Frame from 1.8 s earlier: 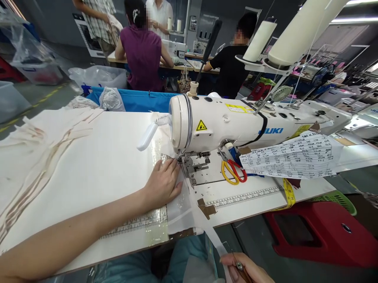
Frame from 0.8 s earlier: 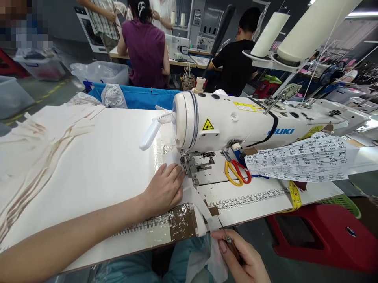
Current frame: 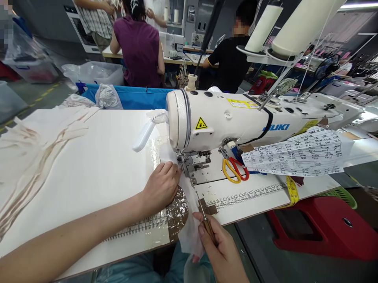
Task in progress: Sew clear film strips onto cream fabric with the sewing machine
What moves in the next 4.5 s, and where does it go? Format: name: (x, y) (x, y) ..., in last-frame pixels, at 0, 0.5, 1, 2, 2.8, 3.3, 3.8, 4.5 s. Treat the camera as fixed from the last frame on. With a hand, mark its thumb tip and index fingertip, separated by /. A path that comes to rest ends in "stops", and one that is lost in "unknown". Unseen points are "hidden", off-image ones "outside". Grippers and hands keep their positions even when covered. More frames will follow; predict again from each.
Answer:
wooden-handled awl: (206, 223) (199, 234) (210, 236) hidden (191, 187) (188, 181) (188, 181) (186, 179)
sheer cream fabric piece: (191, 216) (185, 214) (188, 210) (193, 228) (188, 199) (183, 201) (182, 200) (180, 198)
left hand: (177, 180)/(181, 170) (177, 180)/(181, 169) (178, 183)/(183, 170) (176, 174)/(182, 170) (178, 165)/(179, 168) (179, 164)/(179, 167) (179, 164)/(179, 166) (176, 163)/(175, 166)
right hand: (199, 224)/(190, 215) (197, 230)/(185, 223) (202, 232)/(192, 229) unknown

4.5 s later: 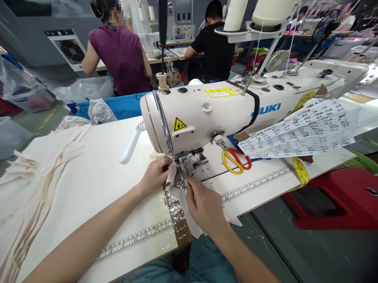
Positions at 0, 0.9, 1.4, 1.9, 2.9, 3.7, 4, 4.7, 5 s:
wooden-handled awl: (186, 180) (213, 239) (228, 247) (221, 236) (208, 215) (199, 198) (197, 193) (189, 196) (173, 209)
sheer cream fabric piece: (183, 200) (198, 220) (205, 221) (205, 226) (194, 223) (188, 213) (186, 209) (181, 208) (174, 212)
left hand: (174, 166)/(173, 169) (177, 176)/(180, 174) (178, 186)/(183, 174) (176, 181)/(180, 170) (172, 179)/(179, 172) (173, 182)/(180, 174) (174, 184)/(180, 174) (177, 179)/(179, 172) (177, 169)/(176, 170)
right hand: (192, 188)/(186, 180) (214, 244)/(203, 233) (224, 255)/(215, 243) unknown

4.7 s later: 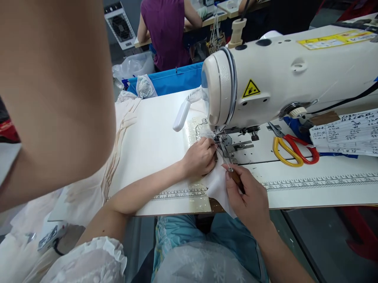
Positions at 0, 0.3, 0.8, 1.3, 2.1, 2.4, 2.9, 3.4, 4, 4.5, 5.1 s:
wooden-handled awl: (233, 173) (216, 180) (229, 166) (228, 163) (230, 163) (229, 162) (228, 161) (229, 162) (228, 161) (227, 160) (245, 201)
sheer cream fabric piece: (219, 182) (211, 184) (215, 171) (215, 169) (215, 169) (215, 168) (215, 168) (216, 167) (214, 170) (214, 168) (224, 190)
left hand: (216, 156)/(217, 150) (216, 147)/(214, 148) (211, 144)/(215, 148) (211, 144)/(215, 147) (212, 144)/(212, 147) (212, 144)/(213, 147) (215, 144)/(213, 147) (214, 142)/(212, 147) (209, 145)/(213, 145) (208, 144)/(212, 147) (216, 159)/(221, 153)
right hand: (229, 176)/(221, 166) (218, 182)/(210, 173) (231, 169)/(228, 161) (231, 167)/(228, 160) (232, 166)/(230, 159) (232, 166)/(229, 159) (231, 165)/(228, 158) (233, 166)/(228, 159) (231, 165)/(227, 157) (229, 163)/(226, 156) (247, 204)/(241, 196)

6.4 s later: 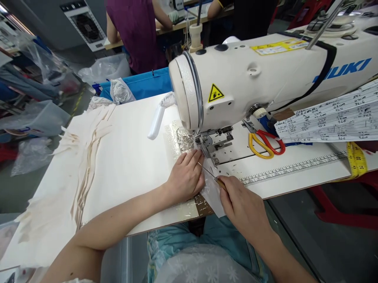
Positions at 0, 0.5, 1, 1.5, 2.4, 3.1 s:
wooden-handled awl: (219, 182) (213, 178) (209, 171) (210, 177) (236, 182) (219, 188)
sheer cream fabric piece: (211, 189) (207, 182) (199, 170) (201, 166) (193, 151) (183, 139)
left hand: (203, 172)/(205, 156) (202, 171)/(206, 157) (192, 158)/(198, 148) (201, 167)/(203, 154) (204, 174)/(205, 158) (201, 164)/(200, 151)
right hand: (224, 185)/(218, 180) (219, 181)/(212, 176) (212, 175)/(208, 172) (213, 180)/(208, 178) (233, 184)/(229, 180) (212, 185)/(206, 180)

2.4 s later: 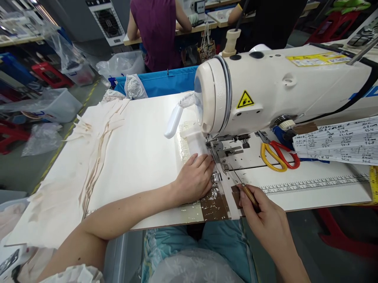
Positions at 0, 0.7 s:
wooden-handled awl: (246, 191) (229, 195)
sheer cream fabric piece: (204, 154) (195, 140)
left hand: (213, 179)/(214, 163) (210, 168)/(210, 155)
right hand: (243, 193)/(238, 189) (222, 191)/(216, 185)

